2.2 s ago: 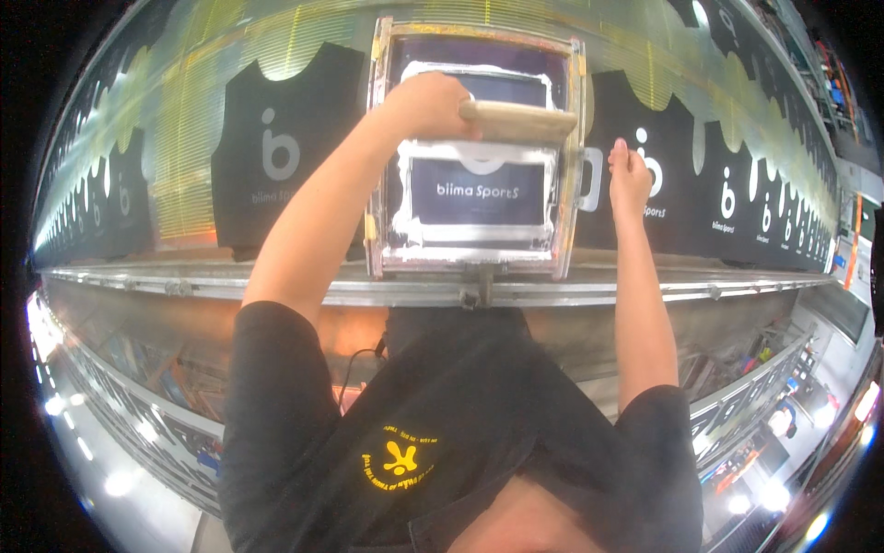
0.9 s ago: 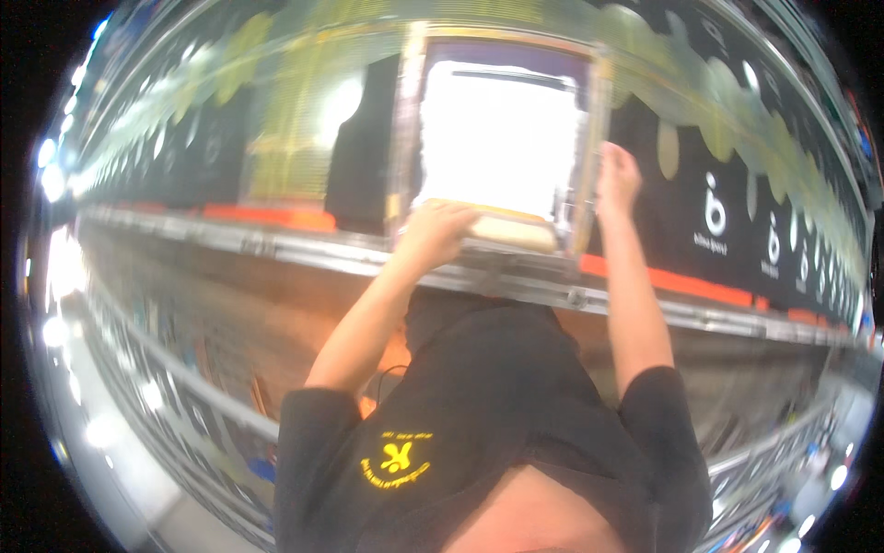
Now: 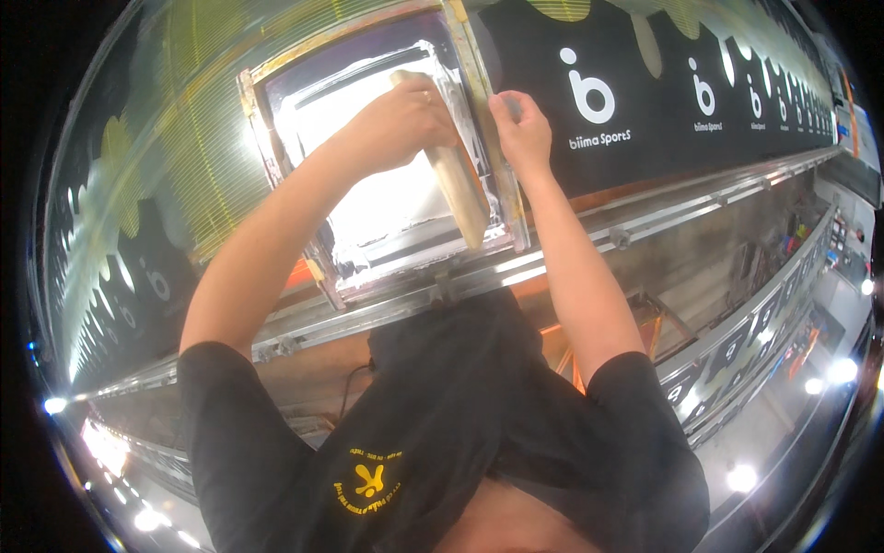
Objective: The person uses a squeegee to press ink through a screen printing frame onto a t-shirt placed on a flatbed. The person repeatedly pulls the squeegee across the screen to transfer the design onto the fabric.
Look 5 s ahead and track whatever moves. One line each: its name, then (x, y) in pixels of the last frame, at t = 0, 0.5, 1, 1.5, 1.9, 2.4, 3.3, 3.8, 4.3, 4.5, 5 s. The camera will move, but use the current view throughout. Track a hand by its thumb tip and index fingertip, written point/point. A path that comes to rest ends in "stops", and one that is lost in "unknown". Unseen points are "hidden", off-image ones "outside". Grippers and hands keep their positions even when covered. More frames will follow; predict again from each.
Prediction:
wooden squeegee with orange blade: (445, 156) (419, 165) (373, 132) (367, 76) (418, 232) (432, 274) (412, 209) (369, 72) (413, 201) (425, 244) (415, 197)
left hand: (422, 138)/(446, 141) (387, 148)/(414, 153) (349, 154)/(342, 143) (352, 101)/(321, 110) (379, 251)/(376, 231) (395, 294)/(390, 271) (373, 229)/(370, 220) (354, 103)/(321, 105) (382, 223)/(373, 211) (408, 258)/(382, 254) (416, 223)/(379, 201)
right hand: (492, 99)/(501, 100) (488, 103)/(499, 98) (398, 137)/(397, 114) (402, 74)/(420, 58) (463, 228)/(458, 214) (481, 270)/(471, 253) (462, 199)/(456, 190) (404, 79)/(425, 58) (455, 198)/(458, 184) (459, 236)/(470, 222) (460, 155)/(481, 153)

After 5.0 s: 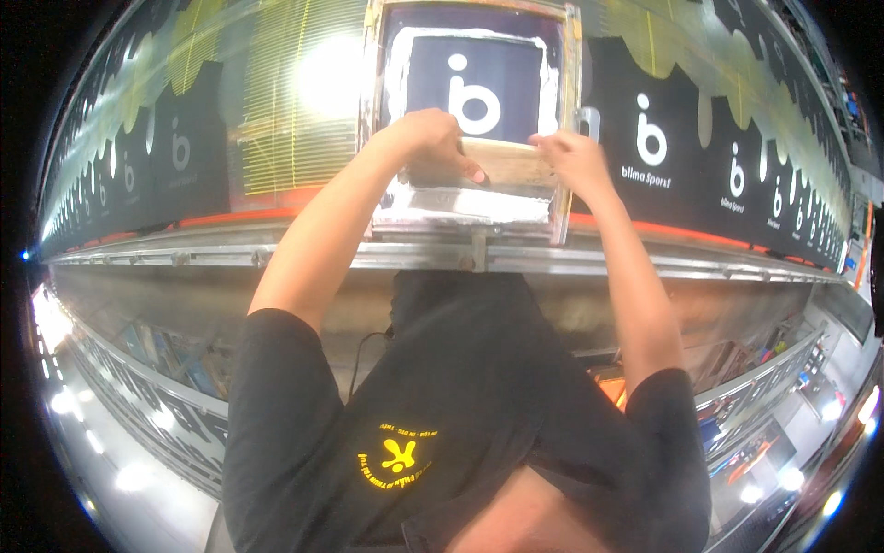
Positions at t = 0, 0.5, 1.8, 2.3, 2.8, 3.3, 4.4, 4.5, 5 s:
wooden squeegee with orange blade: (483, 160) (495, 39) (214, 212) (182, 191) (199, 94) (195, 123) (193, 115) (192, 142) (196, 231)
screen printing frame with logo stencil: (471, 118) (477, 110) (199, 149) (182, 153) stops
left hand: (479, 179)/(447, 152) (466, 51)/(464, 36) (198, 220)/(201, 205) (165, 202)/(169, 186) (184, 108)/(189, 99) (181, 138)/(183, 128) (179, 132)/(179, 126) (178, 156)/(179, 150) (182, 244)/(181, 222)
right hand: (539, 140)/(551, 150) (591, 109)/(590, 118) (273, 100)/(289, 95) (242, 121)/(255, 114) (229, 110)/(253, 99) (207, 127)/(215, 115) (203, 119)/(213, 107) (206, 146)/(212, 135) (219, 239)/(210, 226)

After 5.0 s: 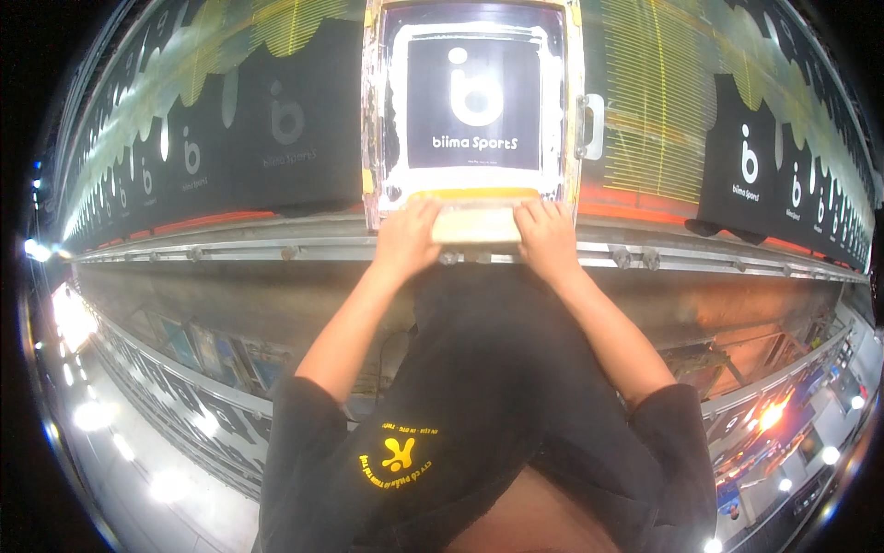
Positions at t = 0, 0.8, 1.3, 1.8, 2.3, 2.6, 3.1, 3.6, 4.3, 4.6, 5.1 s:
wooden squeegee with orange blade: (475, 217) (484, 74) (464, 165) (485, 99) (488, 35) (476, 143) (386, 192) (288, 182) (295, 53) (292, 84) (294, 188)
screen printing frame with logo stencil: (474, 104) (474, 104) (474, 104) (474, 104) (479, 103) (476, 105) (383, 99) (292, 116) (289, 125) stops
left hand: (430, 233)/(436, 200) (450, 85)/(434, 77) (447, 181)/(417, 168) (460, 113)/(435, 94) (449, 48)/(467, 32) (432, 156)/(458, 129) (352, 208)/(363, 176) (254, 193)/(266, 172) (277, 69)/(274, 66) (276, 97)/(275, 88) (275, 194)/(276, 183)
right hand: (522, 232)/(521, 213) (514, 85)/(532, 77) (486, 186)/(515, 171) (595, 87)/(593, 105) (602, 96)/(600, 106) (603, 80)/(601, 86) (512, 69)/(518, 67) (381, 96)/(397, 93) (307, 52)/(330, 30) (313, 91)/(328, 80) (319, 187)/(320, 183)

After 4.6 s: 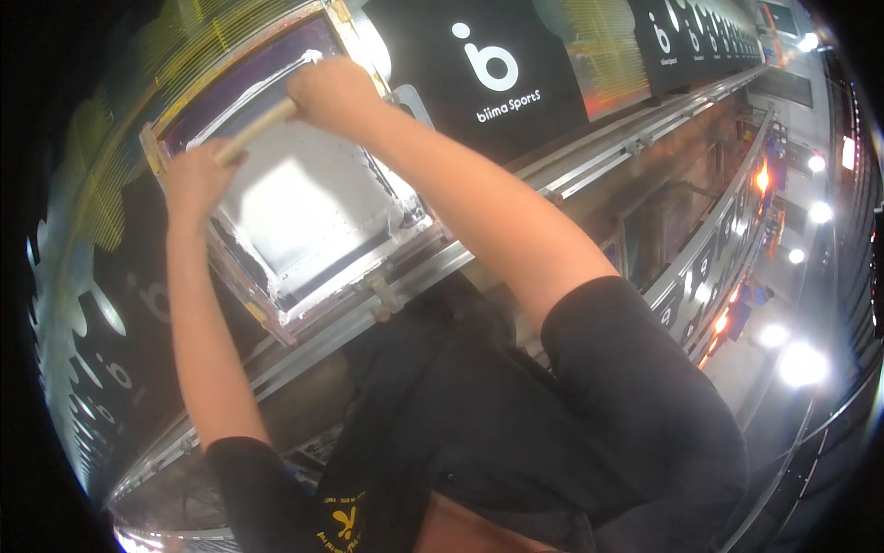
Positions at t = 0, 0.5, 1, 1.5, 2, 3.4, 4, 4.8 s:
wooden squeegee with orange blade: (258, 129) (335, 243) (266, 90) (344, 245) (310, 192) (308, 168) (289, 150) (224, 345)
screen printing frame with logo stencil: (300, 177) (300, 177) (300, 177) (300, 177) (300, 177) (300, 177) (292, 171) (169, 281)
left hand: (243, 155)/(231, 148) (309, 266)/(300, 254) (248, 127)/(227, 130) (321, 279)/(310, 258) (295, 224)/(279, 221) (298, 201)/(270, 186) (276, 188)/(268, 161) (217, 369)/(208, 348)
right hand: (295, 124)/(308, 103) (371, 223)/(376, 216) (295, 84)/(313, 63) (387, 226)/(385, 224) (356, 173)/(362, 160) (406, 78)/(417, 86) (403, 63)/(410, 69) (224, 196)/(231, 183)

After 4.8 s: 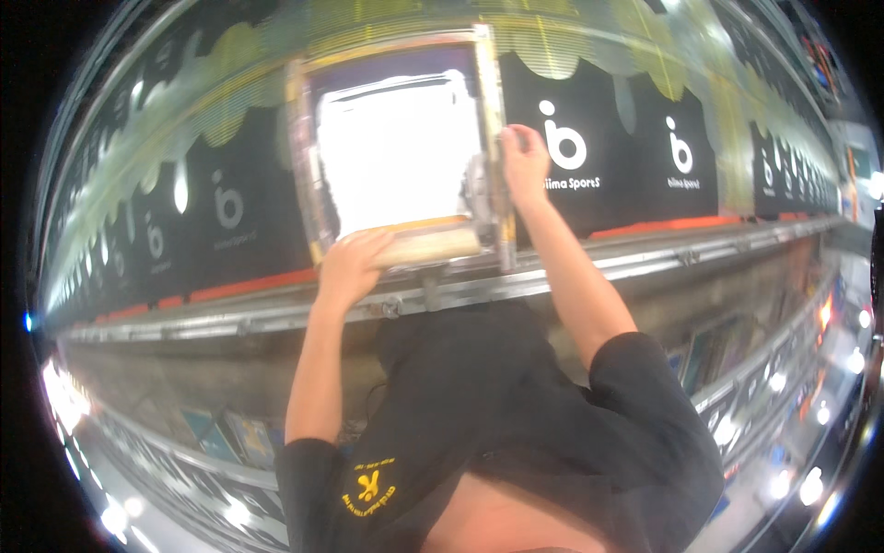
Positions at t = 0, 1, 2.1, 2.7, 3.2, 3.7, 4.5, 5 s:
wooden squeegee with orange blade: (412, 243) (379, 92) (383, 98) (390, 249) (385, 158) (387, 160) (383, 221) (386, 87)
screen printing frame with logo stencil: (403, 155) (378, 166) (378, 166) (378, 166) (378, 166) (378, 166) (378, 166) (394, 166)
left hand: (380, 262)/(392, 236) (361, 110)/(344, 107) (365, 113)/(346, 111) (364, 272)/(361, 242) (366, 177)/(350, 170) (362, 174)/(352, 165) (372, 236)/(354, 220) (366, 104)/(360, 93)
right hand: (508, 132)/(512, 129) (398, 100)/(413, 83) (402, 103)/(423, 93) (432, 257)/(429, 244) (415, 164)/(431, 157) (418, 165)/(428, 152) (404, 202)/(433, 203) (497, 139)/(500, 147)

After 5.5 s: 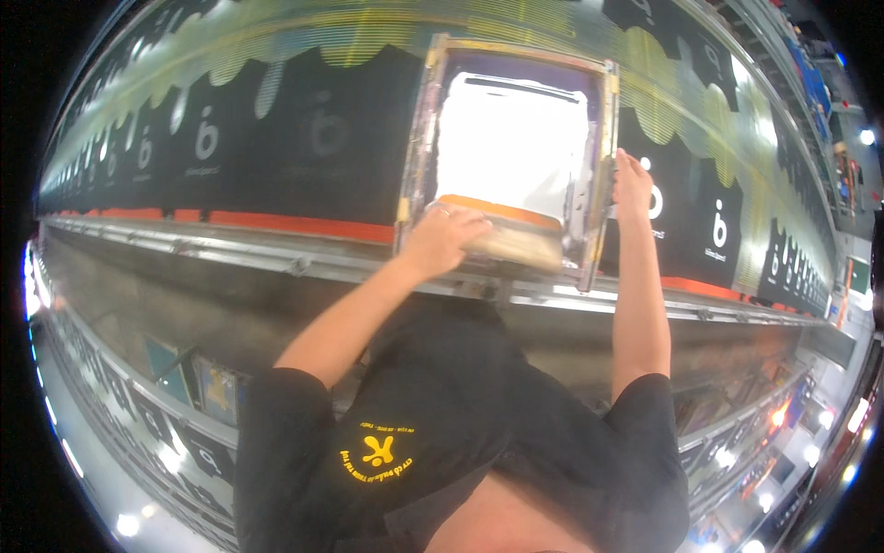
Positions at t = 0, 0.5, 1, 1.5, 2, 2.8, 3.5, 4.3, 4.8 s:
wooden squeegee with orange blade: (500, 234) (361, 218) (345, 112) (351, 71) (323, 194) (355, 82) (315, 249) (341, 146) (343, 190)
screen printing frame with logo stencil: (512, 158) (371, 137) (339, 146) (329, 137) stops
left hand: (459, 241)/(488, 219) (335, 228)/(344, 200) (313, 123)/(325, 111) (334, 81)/(323, 78) (292, 201)/(299, 180) (336, 93)/(321, 90) (287, 262)/(290, 236) (315, 153)/(313, 146) (327, 206)/(311, 190)
right hand: (618, 149)/(616, 153) (487, 128)/(488, 131) (436, 135)/(447, 138) (363, 81)/(386, 73) (347, 203)/(349, 200) (367, 88)/(387, 83) (351, 270)/(346, 252) (368, 155)/(372, 142) (357, 205)/(385, 198)

